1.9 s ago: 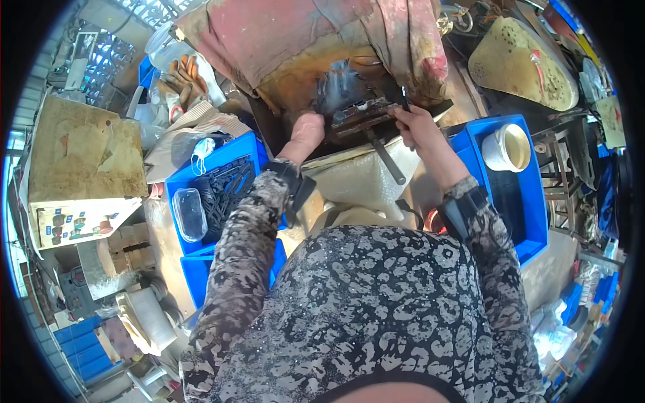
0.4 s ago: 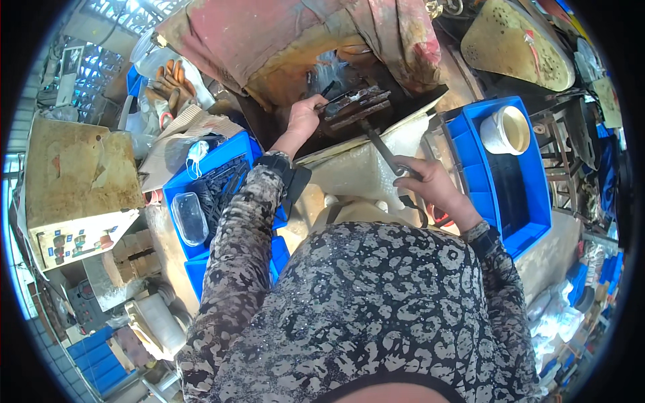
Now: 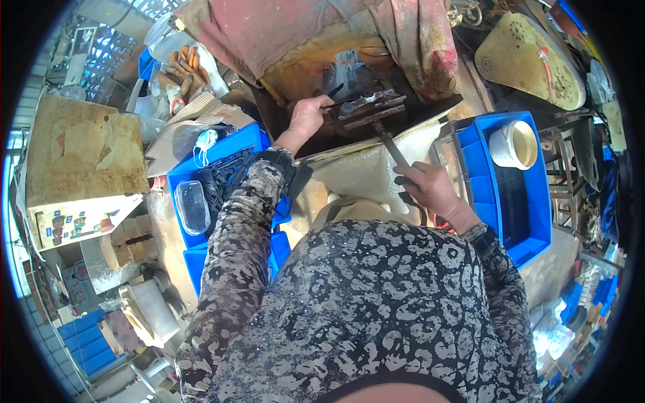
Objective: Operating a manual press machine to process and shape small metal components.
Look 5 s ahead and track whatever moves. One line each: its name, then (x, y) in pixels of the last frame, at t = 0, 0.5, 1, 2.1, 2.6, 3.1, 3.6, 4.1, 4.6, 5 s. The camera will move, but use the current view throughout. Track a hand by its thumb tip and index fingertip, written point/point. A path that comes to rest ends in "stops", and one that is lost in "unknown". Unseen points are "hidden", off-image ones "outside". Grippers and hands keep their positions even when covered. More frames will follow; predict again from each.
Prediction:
hinged metal clamp plate with lever handle: (377, 123) (377, 123) (377, 124) (347, 67) stops
bunch of dark metal blades with shiny tips: (407, 181) (404, 182) (404, 182) outside (399, 79) (393, 90) (385, 90) stops
flat dark metal blade: (334, 92) (345, 89) (349, 90) (299, 97) (298, 99) (297, 100) (296, 102) (294, 102) (296, 101) (309, 109)
left hand: (320, 109)/(330, 103) (329, 107)/(340, 100) (334, 109)/(343, 102) (296, 136)/(304, 107) (291, 129)/(299, 107) (290, 127)/(298, 108) (291, 126)/(299, 109) (291, 126)/(298, 109) (292, 126)/(299, 107) (301, 120)/(297, 119)
right hand: (405, 187)/(398, 170) (405, 185)/(398, 171) (407, 185)/(398, 171) (322, 7)/outside (398, 89)/(388, 82) (397, 101)/(392, 101) stops

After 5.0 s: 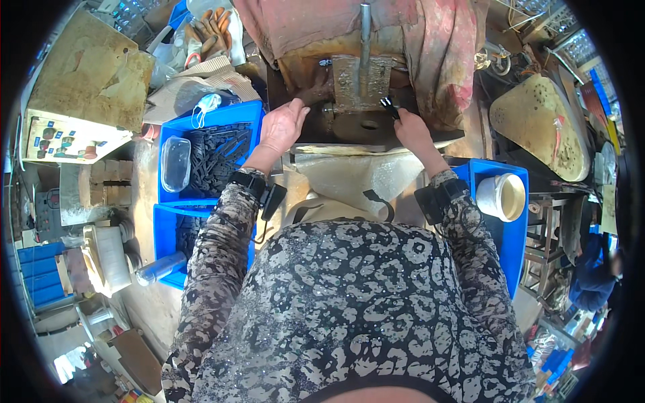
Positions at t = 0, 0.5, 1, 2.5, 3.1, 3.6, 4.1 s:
bunch of dark metal blades with shiny tips: (390, 109) (406, 51) outside outside stops
right hand: (398, 120)/(399, 117) (399, 62)/(408, 63) (364, 4)/outside (360, 4)/(366, 1) stops

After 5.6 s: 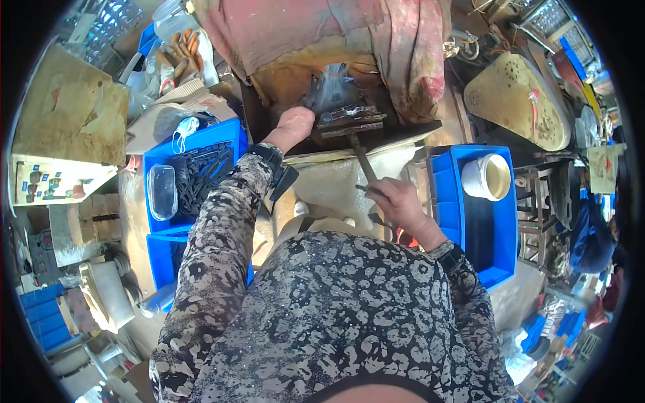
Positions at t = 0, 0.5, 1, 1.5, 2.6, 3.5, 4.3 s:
hinged metal clamp plate with lever handle: (354, 136) (358, 141) (358, 141) (358, 137) (336, 108) (327, 87) (327, 87)
bunch of dark metal blades with shiny tips: (373, 191) (377, 104) (394, 162) (383, 188) (376, 45) (384, 46) (391, 110)
flat dark metal blade: hidden hidden (321, 87) (338, 109) hidden hidden hidden
left hand: (309, 121)/(306, 123) (342, 125)/(339, 124) (310, 113)/(327, 85) (312, 116)/(328, 108) (231, 134)/(234, 121) (226, 178)/(226, 171) (222, 184)/(223, 185)
right hand: (369, 194)/(371, 186) (371, 96)/(366, 99) (383, 169)/(385, 168) (369, 199)/(372, 180) (357, 58)/(366, 50) (372, 56)/(383, 48) (385, 116)/(393, 119)

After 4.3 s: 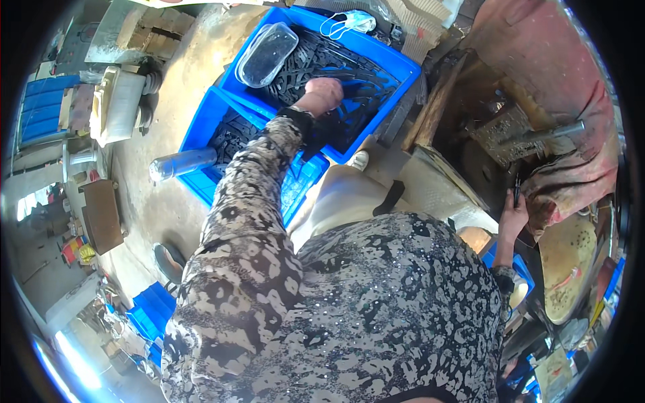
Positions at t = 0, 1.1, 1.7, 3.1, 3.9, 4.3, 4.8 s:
left hand: (336, 94)/(334, 94) (339, 93)/(338, 88) (331, 92)/(327, 95) (330, 76)/(327, 71) (321, 105)/(320, 106) (327, 123)/(325, 124) (322, 126)/(321, 127)

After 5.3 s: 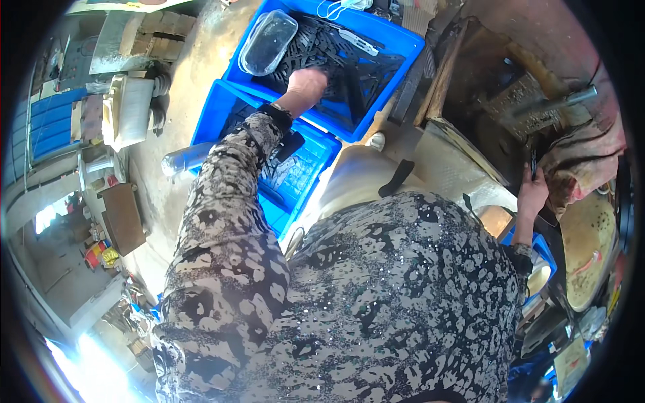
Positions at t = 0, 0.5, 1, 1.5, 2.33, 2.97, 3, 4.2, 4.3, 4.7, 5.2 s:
bunch of dark metal blades with shiny tips: (533, 163) (531, 172) (532, 173) (531, 178) (530, 175) (530, 173) (530, 173) hidden (586, 62) hidden (583, 60)
flat dark metal blade: hidden hidden hidden hidden hidden hidden hidden (483, 70) (482, 69) (489, 85) (482, 82)
left hand: (316, 87)/(316, 87) (305, 44)/(301, 43) (343, 78)/(342, 71) (336, 76)/(332, 66) (344, 87)/(340, 83) (316, 36)/(312, 48) (318, 39)/(313, 48) (449, 84)/(476, 77) (450, 89)/(479, 78) (452, 105)/(480, 95) (452, 103)/(469, 96)
right hand: (528, 164)/(529, 167) (527, 170)/(529, 173) (527, 174)/(530, 175) (526, 177)/(529, 177) (525, 174)/(528, 176) (527, 172)/(529, 174) (526, 172)/(529, 174) (581, 60)/(585, 64) (577, 58)/(582, 62) stops

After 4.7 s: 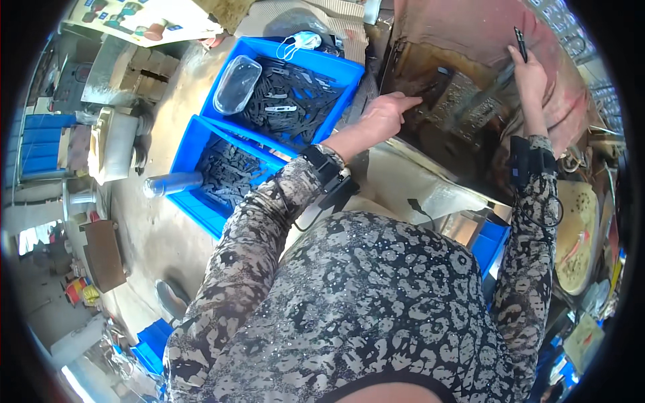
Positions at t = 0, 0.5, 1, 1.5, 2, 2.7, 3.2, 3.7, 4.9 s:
hinged metal clamp plate with lever handle: (468, 106) (469, 107) (471, 110) (469, 157) (466, 166) (466, 166) (467, 168) stops
bunch of dark metal blades with shiny tips: (521, 44) (515, 44) (513, 59) (455, 209) (497, 195) (503, 170) (457, 226) (473, 222) (552, 86)
flat dark metal blade: (424, 92) (420, 92) (423, 76) (430, 107) (448, 104) (460, 119) (452, 128) (451, 130) hidden
left hand: (394, 117)/(418, 102) (395, 116)/(410, 107) (397, 94)/(413, 89) (420, 109)/(416, 107) (429, 112)/(419, 109) (431, 124)/(457, 109) (432, 115)/(446, 120) (429, 118)/(444, 122) (345, 98)/(345, 96)
right hand: (509, 45)/(517, 47) (506, 45)/(514, 46) (504, 62)/(509, 68) (447, 203)/(454, 200) (480, 196)/(476, 191) (491, 172)/(487, 164) (445, 225)/(451, 212) (460, 233)/(460, 212) (540, 84)/(539, 81)

